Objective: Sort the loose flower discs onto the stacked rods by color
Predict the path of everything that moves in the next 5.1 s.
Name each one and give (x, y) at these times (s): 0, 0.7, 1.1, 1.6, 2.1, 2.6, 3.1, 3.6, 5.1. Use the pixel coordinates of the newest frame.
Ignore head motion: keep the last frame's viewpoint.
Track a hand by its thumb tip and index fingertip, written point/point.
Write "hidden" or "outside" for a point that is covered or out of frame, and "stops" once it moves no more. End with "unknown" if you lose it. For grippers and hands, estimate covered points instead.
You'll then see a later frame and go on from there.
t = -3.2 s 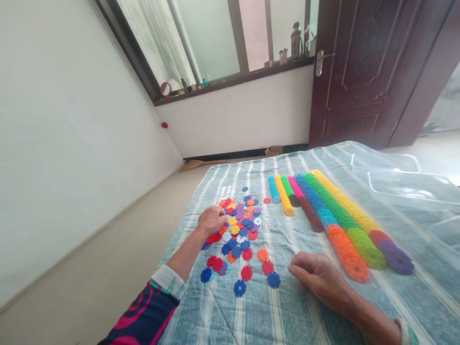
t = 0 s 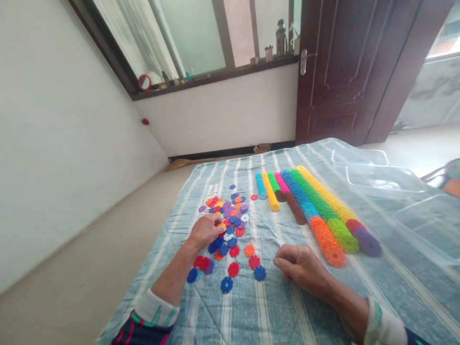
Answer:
yellow flower disc: (221, 228) (269, 212) (277, 207) (275, 208) (275, 208) (275, 208) hidden hidden hidden
yellow flower disc: (217, 215) (217, 215) (217, 215) (217, 215) (217, 215) (218, 215) (270, 209) (276, 207) (276, 209)
left hand: (224, 229)/(221, 231) (266, 212)/(269, 215) (274, 206)/(277, 207) (244, 205)/(246, 207) (211, 217)/(209, 222) (216, 216)/(213, 219) (268, 209)/(268, 213) (274, 207)/(273, 208) (217, 210)/(217, 209)

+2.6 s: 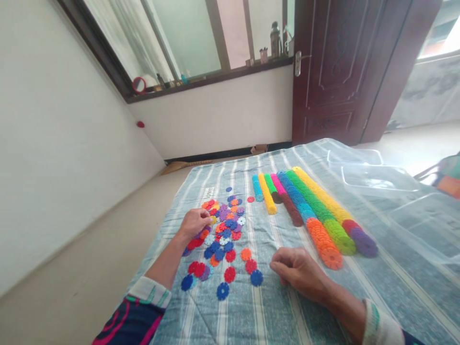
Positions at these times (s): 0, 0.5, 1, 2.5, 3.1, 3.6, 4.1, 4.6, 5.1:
yellow flower disc: (213, 219) (266, 212) (272, 209) (272, 211) (272, 211) hidden hidden hidden hidden
yellow flower disc: (216, 206) (216, 206) (216, 206) (213, 207) (253, 214) (273, 210) stops
left hand: (212, 220)/(209, 223) (265, 212)/(264, 216) (270, 209)/(270, 210) (213, 213)/(213, 213) (252, 212)/(252, 214) (270, 208)/(271, 210) (259, 209)/(259, 213) (196, 228)/(198, 229) (202, 231)/(200, 231)

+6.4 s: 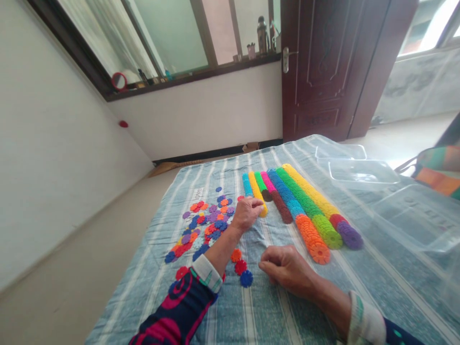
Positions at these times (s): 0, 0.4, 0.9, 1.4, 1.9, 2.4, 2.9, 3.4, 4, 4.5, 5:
yellow flower disc: hidden hidden hidden hidden hidden hidden hidden hidden (200, 215) (209, 211) (261, 217)
left hand: (261, 208)/(265, 208) (258, 217)/(255, 221) (263, 215)/(259, 220) (264, 214)/(258, 216) (265, 213)/(259, 216) (264, 213)/(259, 216) (258, 215)/(253, 221) (191, 221)/(195, 224) (200, 221)/(200, 222) (208, 212)/(205, 213) (261, 216)/(261, 218)

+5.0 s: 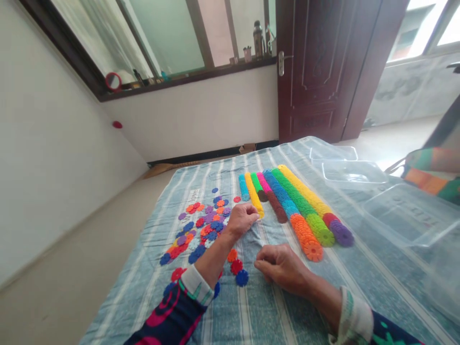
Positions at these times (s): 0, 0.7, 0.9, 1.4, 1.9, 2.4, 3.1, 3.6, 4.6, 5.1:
yellow flower disc: hidden hidden hidden hidden hidden (186, 238) (193, 235) (215, 226) (258, 212) (259, 216)
left hand: (257, 216)/(257, 218) (255, 211)/(254, 214) (255, 213)/(254, 215) (193, 223)/(193, 227) (185, 241)/(186, 240) (189, 237)/(190, 239) (195, 236)/(196, 235) (214, 225)/(214, 227) (258, 212)/(257, 208) (255, 214)/(256, 214)

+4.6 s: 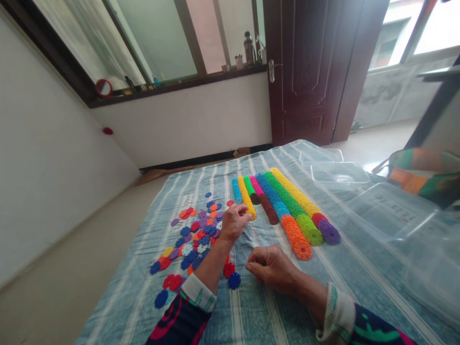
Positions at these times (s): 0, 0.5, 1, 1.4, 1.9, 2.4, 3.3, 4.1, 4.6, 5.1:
yellow flower disc: hidden hidden hidden (192, 240) (190, 240) (194, 238) (253, 217) stops
left hand: (251, 215)/(250, 212) (249, 218)/(249, 218) (195, 237)/(197, 242) (186, 240)/(189, 241) (190, 243)/(191, 245) (190, 238)/(191, 242) (250, 216)/(252, 218) (240, 219)/(241, 222) (165, 256)/(166, 261) unknown

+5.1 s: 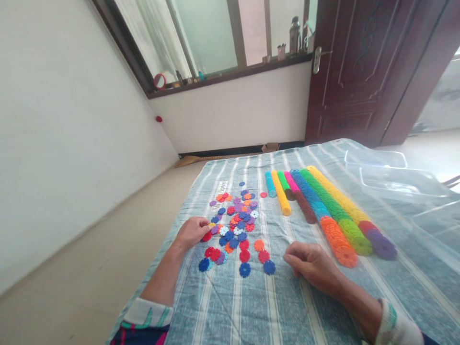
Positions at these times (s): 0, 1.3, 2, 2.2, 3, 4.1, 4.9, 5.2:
right hand: (286, 258)/(289, 269) (285, 255)/(287, 263) (284, 254)/(286, 263) (285, 254)/(286, 263) (290, 221)/(288, 218) (287, 191)/(286, 186) stops

